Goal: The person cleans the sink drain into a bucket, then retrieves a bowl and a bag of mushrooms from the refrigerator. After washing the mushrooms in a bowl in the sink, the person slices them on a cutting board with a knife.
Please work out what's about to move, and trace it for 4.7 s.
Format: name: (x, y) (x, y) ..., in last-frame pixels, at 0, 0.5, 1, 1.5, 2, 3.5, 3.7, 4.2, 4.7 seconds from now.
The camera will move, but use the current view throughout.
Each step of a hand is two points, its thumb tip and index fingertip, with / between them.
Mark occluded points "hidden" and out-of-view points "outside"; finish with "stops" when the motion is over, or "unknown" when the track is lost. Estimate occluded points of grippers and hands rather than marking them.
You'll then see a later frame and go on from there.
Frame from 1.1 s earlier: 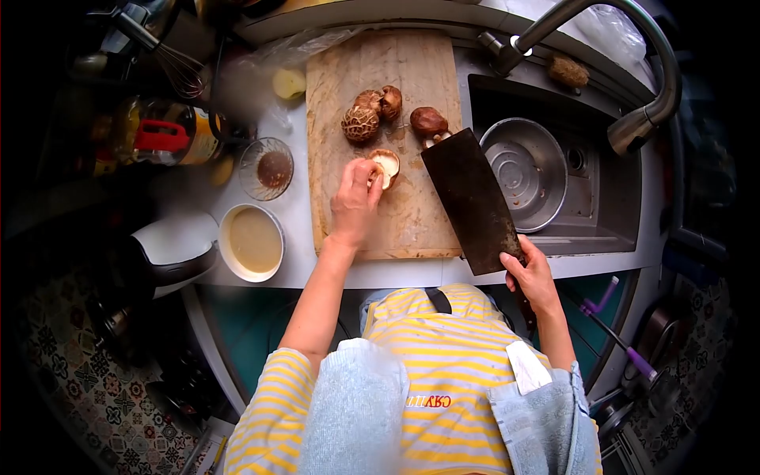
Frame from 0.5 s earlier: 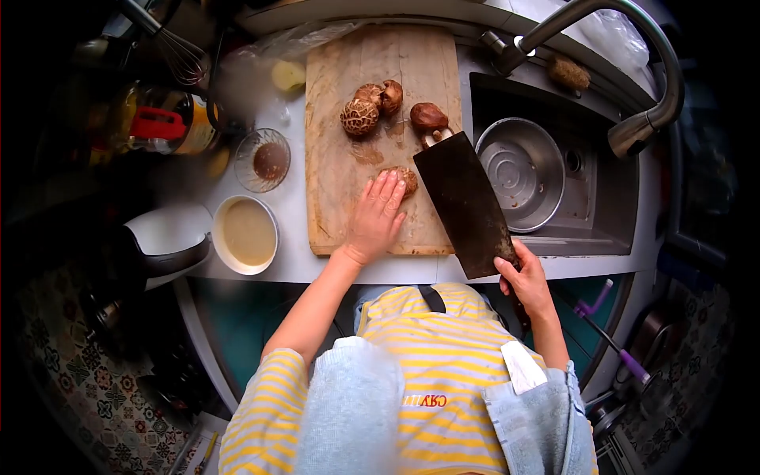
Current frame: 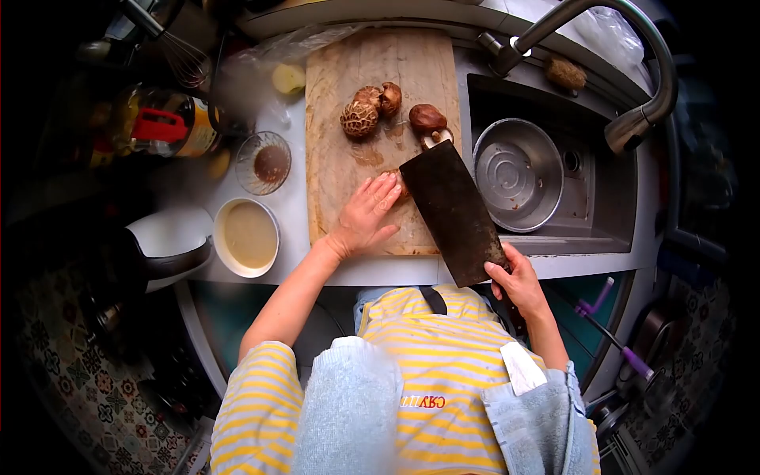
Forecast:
dark cleaver: (455, 216) (450, 217) (439, 210) (428, 205) (425, 202) (451, 202) (444, 195) (425, 188) (470, 204)
left hand: (394, 222)/(398, 186) (390, 229)/(396, 188) (389, 229)/(395, 187) (391, 227)/(396, 185) (393, 227)/(399, 187) (398, 216)/(404, 178) (397, 214)/(405, 178) (399, 203)/(407, 177) (407, 213)/(411, 179)
right hand: (486, 266)/(484, 251) (480, 267)/(479, 255) (465, 258)/(467, 251) (456, 254)/(455, 243) (450, 253)/(450, 240) (480, 246)/(481, 233) (471, 240)/(471, 225) (452, 237)/(458, 223) (494, 250)/(493, 236)

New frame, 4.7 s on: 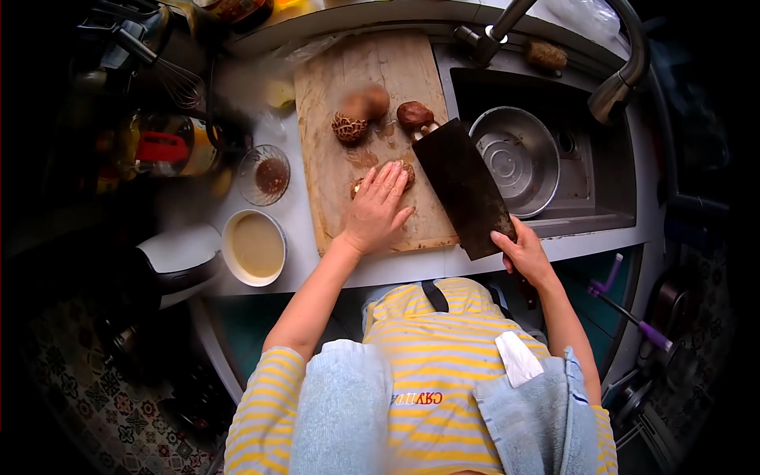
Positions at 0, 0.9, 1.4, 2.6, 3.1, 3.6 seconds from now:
dark cleaver: (465, 192) (433, 188) (471, 183) (495, 205) (468, 210) (460, 214)
brown shiitake mushroom: (389, 179) (385, 177) (366, 189) (342, 185) stops
shiitake mushroom with crackled cap: (349, 126) (349, 126) (349, 126) (411, 186) (403, 183) (400, 184)
left hand: (405, 208)/(405, 174) (402, 202)/(406, 172) (419, 198)/(420, 173) (405, 201)/(423, 170) (402, 217)/(403, 181) (403, 223)/(403, 182)
right hand: (494, 235)/(492, 221) (458, 232)/(462, 221) (495, 237)/(496, 229) (512, 255)/(513, 251) (501, 257)/(499, 250) (492, 258)/(489, 248)

